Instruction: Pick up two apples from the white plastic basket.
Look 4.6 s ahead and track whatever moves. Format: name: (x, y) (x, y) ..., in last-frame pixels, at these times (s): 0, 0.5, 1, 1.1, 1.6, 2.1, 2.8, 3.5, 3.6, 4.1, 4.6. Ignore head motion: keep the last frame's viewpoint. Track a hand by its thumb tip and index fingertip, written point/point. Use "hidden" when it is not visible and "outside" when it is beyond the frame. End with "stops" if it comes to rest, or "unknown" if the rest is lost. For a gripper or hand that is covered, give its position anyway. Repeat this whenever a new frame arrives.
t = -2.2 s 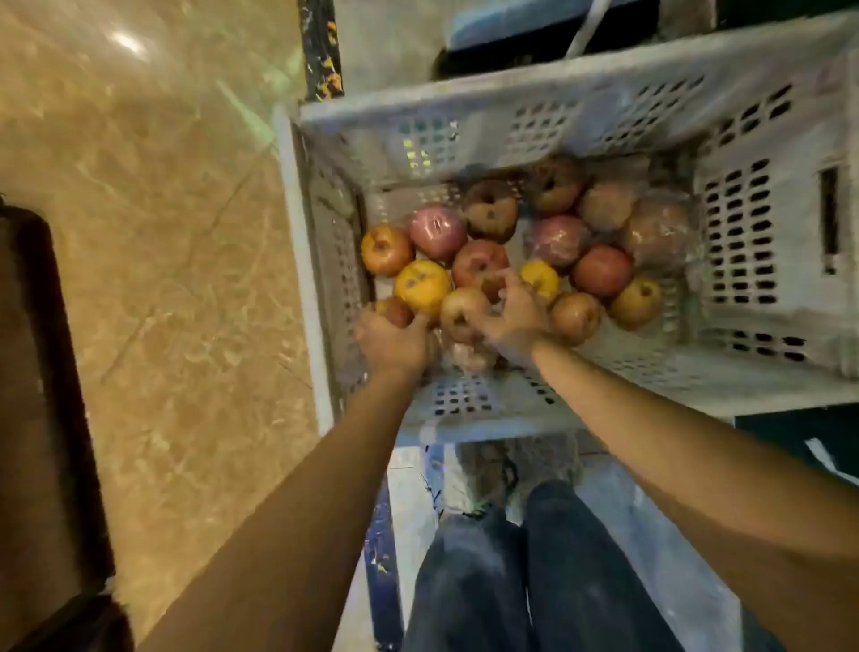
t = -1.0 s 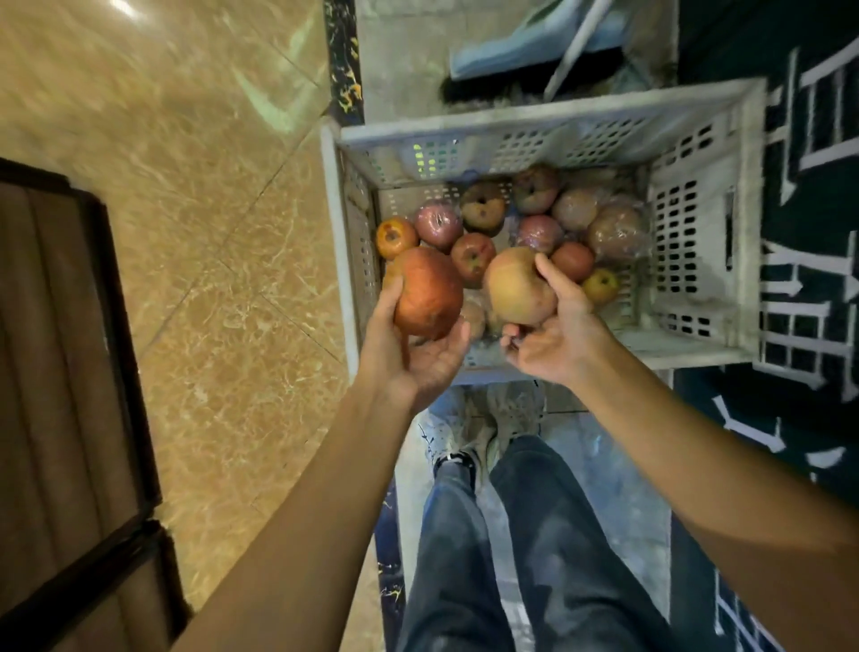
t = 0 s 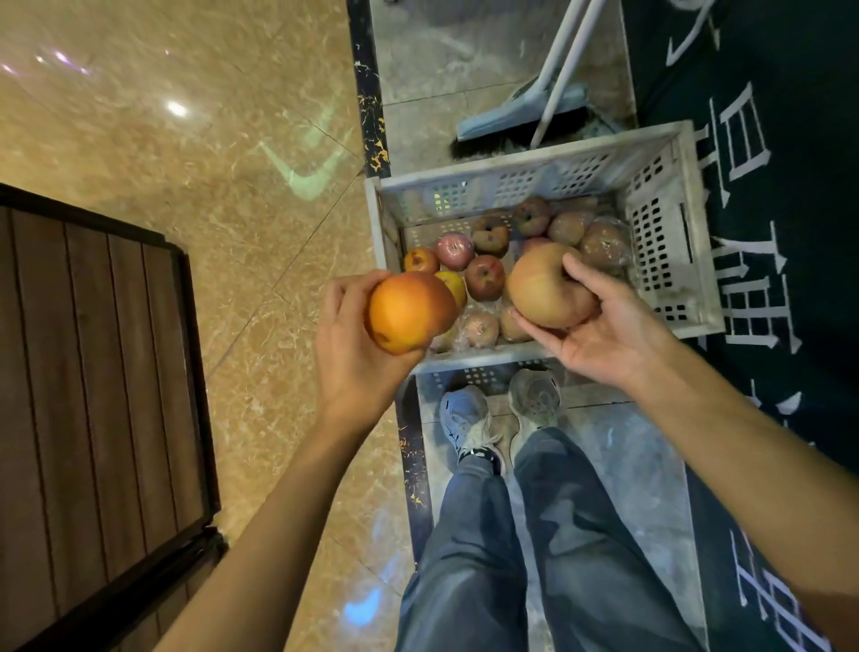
orange-red apple: (409, 312) (387, 309) (373, 318) (374, 316) (397, 298) (414, 272) (447, 195) (416, 207) (398, 283) outside outside
pale tan apple: (550, 285) (524, 288) (498, 277) (500, 273) (523, 252) (546, 242) (641, 187) (723, 346) (742, 559) outside outside
left hand: (428, 337)/(388, 276) (412, 329)/(361, 273) (406, 325)/(345, 293) (406, 323)/(343, 293) (435, 303)/(366, 279) (451, 279)/(378, 254) (523, 178)/(399, 171) (443, 203)/(406, 220) (419, 282)/(384, 286) outside outside
right hand: (552, 259)/(538, 273) (536, 251)/(484, 319) (464, 321)/(495, 238) (469, 315)/(507, 230) (500, 271)/(531, 206) (532, 237)/(526, 218) (619, 204)/(615, 156) (738, 300)/(723, 277) (744, 493)/(740, 467) outside outside

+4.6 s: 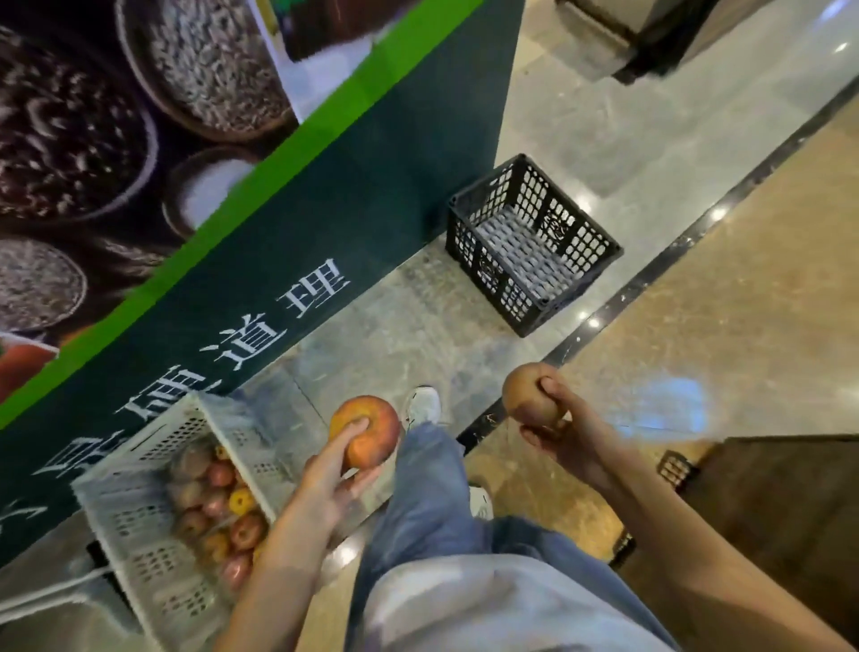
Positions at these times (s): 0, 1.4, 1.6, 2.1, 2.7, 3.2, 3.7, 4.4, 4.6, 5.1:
orange-red apple: (365, 430) (455, 118) (482, 142) (491, 220) (479, 243) (475, 244) (478, 235) stops
pale tan apple: (534, 394) (533, 127) (530, 150) (506, 235) (493, 257) stops
left hand: (369, 419)/(357, 424) (460, 120)/(450, 131) (488, 145)/(478, 152) (497, 219)/(486, 226) (481, 244)/(471, 247) (475, 246)/(466, 246) (478, 238)/(469, 238) (522, 128)/(523, 132) (528, 116)/(537, 121) (541, 188)/(552, 205)
right hand: (537, 382)/(533, 381) (536, 137)/(535, 148) (531, 160)/(531, 167) (506, 235)/(507, 247) (491, 259)/(499, 267) (491, 262)/(498, 270) (493, 259)/(505, 271) (532, 157)/(540, 166) (549, 152)/(561, 163) (483, 254)/(488, 271)

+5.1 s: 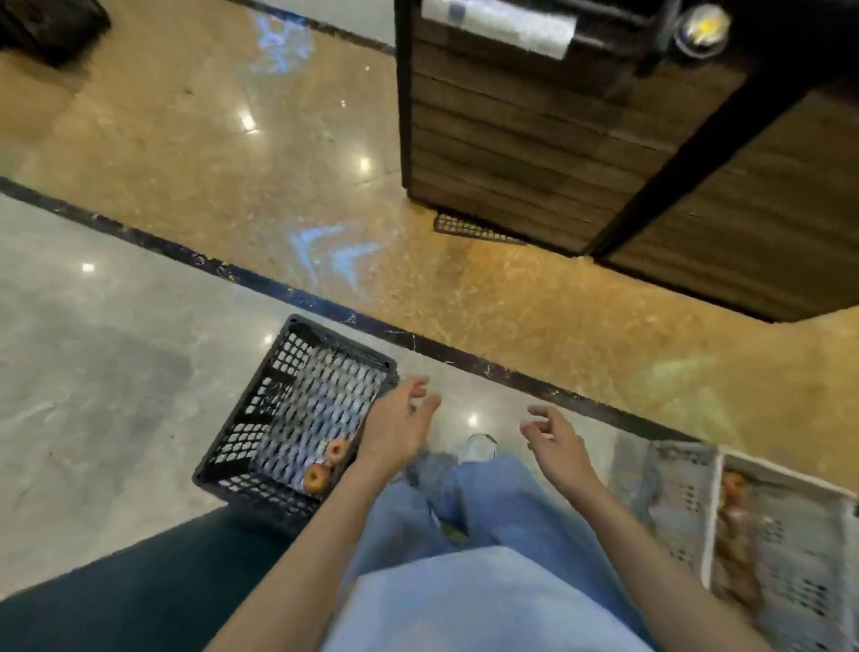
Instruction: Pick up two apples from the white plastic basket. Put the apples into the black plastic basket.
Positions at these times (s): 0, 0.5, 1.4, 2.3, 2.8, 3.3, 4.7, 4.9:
plastic-wrapped orange apple: hidden hidden outside (738, 502) (691, 486) (737, 501) outside outside
plastic-wrapped pink apple: hidden hidden outside (741, 524) (694, 508) (758, 534) outside outside
left hand: (436, 392)/(429, 375) (582, 359)/(577, 351) outside (731, 507)/(722, 500) (686, 496)/(685, 478) (731, 509)/(721, 496) outside outside
right hand: (523, 422)/(523, 410) (710, 432)/(707, 427) (856, 563)/(847, 566) (718, 511)/(711, 520) (662, 497)/(680, 510) (724, 515)/(727, 540) outside outside

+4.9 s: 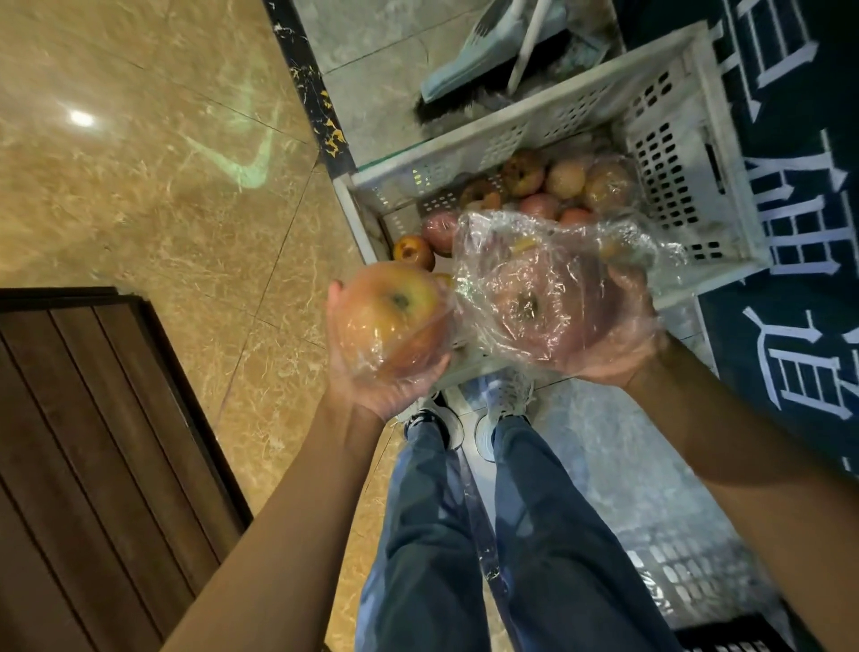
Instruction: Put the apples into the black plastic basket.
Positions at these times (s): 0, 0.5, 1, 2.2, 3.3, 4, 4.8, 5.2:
plastic-wrapped orange apple: (392, 320) (384, 299) (380, 311) hidden hidden (450, 333) stops
plastic-wrapped pink apple: (548, 302) (559, 290) (535, 290) (486, 306) stops
plastic-wrapped yellowish apple: (535, 289) (535, 289) (535, 289) (535, 289) (535, 289) (532, 289) (519, 296) (520, 301)
left hand: (372, 273)/(459, 281) (329, 268)/(412, 273) (422, 341)/(364, 269) (472, 336)/(452, 295) (458, 309)/(419, 295) (465, 285)/(418, 273) (467, 285)/(425, 281) (466, 287)/(427, 289)
right hand: (564, 269)/(497, 255) (586, 261)/(500, 277) (502, 318)/(544, 241) (481, 329)/(478, 285) (478, 313)/(485, 284) (505, 283)/(523, 286) (495, 286)/(522, 284) (494, 284)/(511, 286)

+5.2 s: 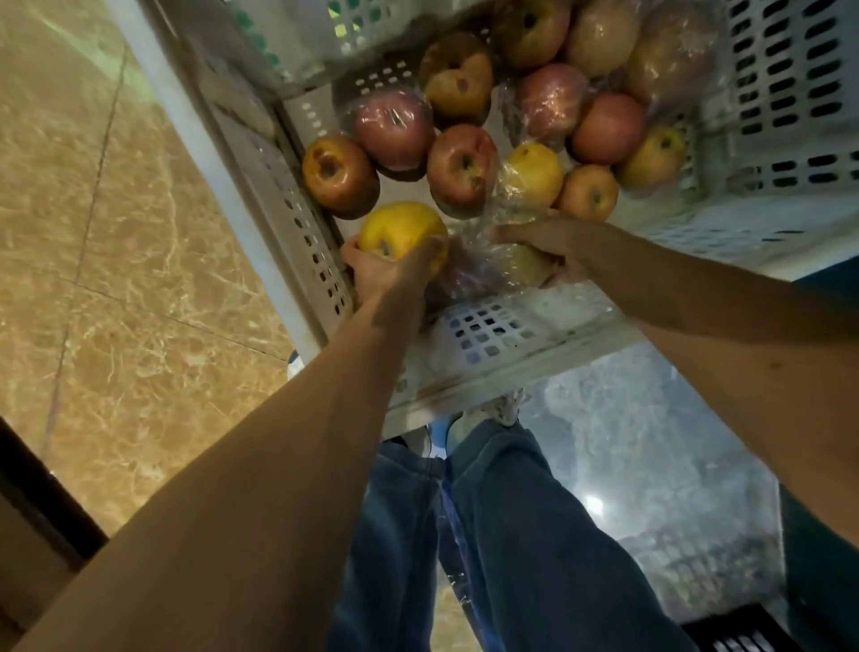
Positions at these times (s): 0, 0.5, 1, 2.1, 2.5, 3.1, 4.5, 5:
plastic-wrapped yellowish apple: (521, 255) (507, 265) (576, 238) hidden hidden hidden hidden hidden
right hand: (482, 226)/(506, 231) (479, 236)/(490, 241) (579, 176)/(553, 202) unknown

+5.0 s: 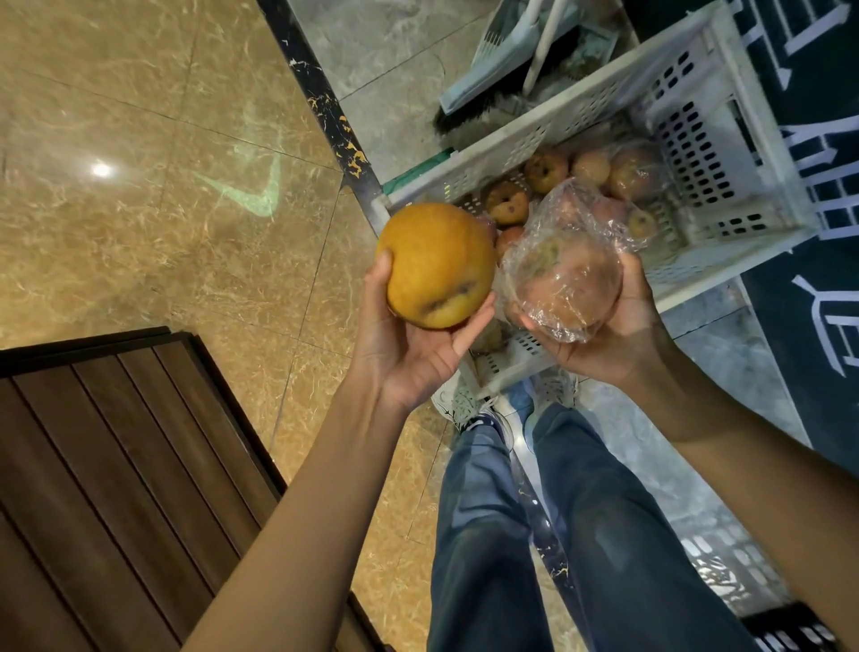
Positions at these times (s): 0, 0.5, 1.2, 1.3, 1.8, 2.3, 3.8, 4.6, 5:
large yellow apple: (435, 265) (420, 283) (366, 305) (354, 305) (361, 299) (468, 264) (475, 286) (490, 271) (477, 269)
plastic-wrapped yellowish apple: (566, 284) (567, 295) (519, 305) (509, 309) (573, 303) (602, 262) (557, 290) (557, 290) hidden
red streaked apple: (509, 243) (509, 243) (509, 243) (509, 243) (509, 243) (509, 243) (513, 246) (583, 217) (598, 205)
left hand: (405, 249)/(469, 265) (375, 252)/(461, 271) (314, 284)/(416, 291) (302, 285)/(404, 292) (322, 267)/(402, 288) (444, 241)/(488, 258) (466, 265)/(480, 289) (475, 246)/(508, 270) (464, 239)/(492, 270)
right hand: (609, 239)/(528, 267) (623, 255)/(518, 274) (483, 337)/(517, 258) (471, 356)/(517, 254) (581, 255)/(576, 281) (574, 259)/(611, 242) (501, 262)/(529, 220) (557, 239)/(599, 193) (572, 248)/(610, 160)

